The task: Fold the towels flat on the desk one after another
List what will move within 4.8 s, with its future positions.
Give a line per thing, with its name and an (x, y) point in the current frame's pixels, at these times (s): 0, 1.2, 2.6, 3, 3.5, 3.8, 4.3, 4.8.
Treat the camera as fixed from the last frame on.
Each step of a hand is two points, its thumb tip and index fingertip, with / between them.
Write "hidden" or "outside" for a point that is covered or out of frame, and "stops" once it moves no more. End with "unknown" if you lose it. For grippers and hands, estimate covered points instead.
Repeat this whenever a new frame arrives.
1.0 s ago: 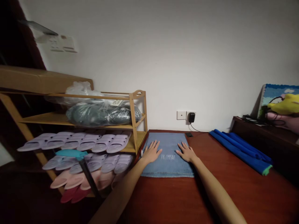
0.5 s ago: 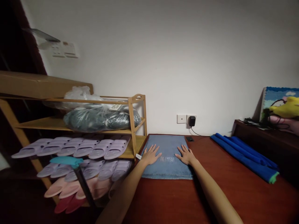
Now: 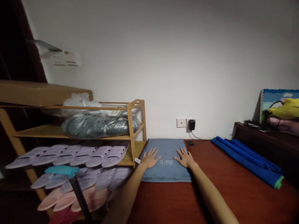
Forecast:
blue towel with green edge: (246, 162) (240, 157) (241, 206) (223, 201) (223, 213) (222, 218) (224, 210) (229, 219)
rolled blue towel: (248, 156) (248, 156) (244, 162) stops
right hand: (175, 157)/(177, 151) (256, 175)/(255, 175) (228, 165)/(226, 158) (226, 155)/(227, 152) unknown

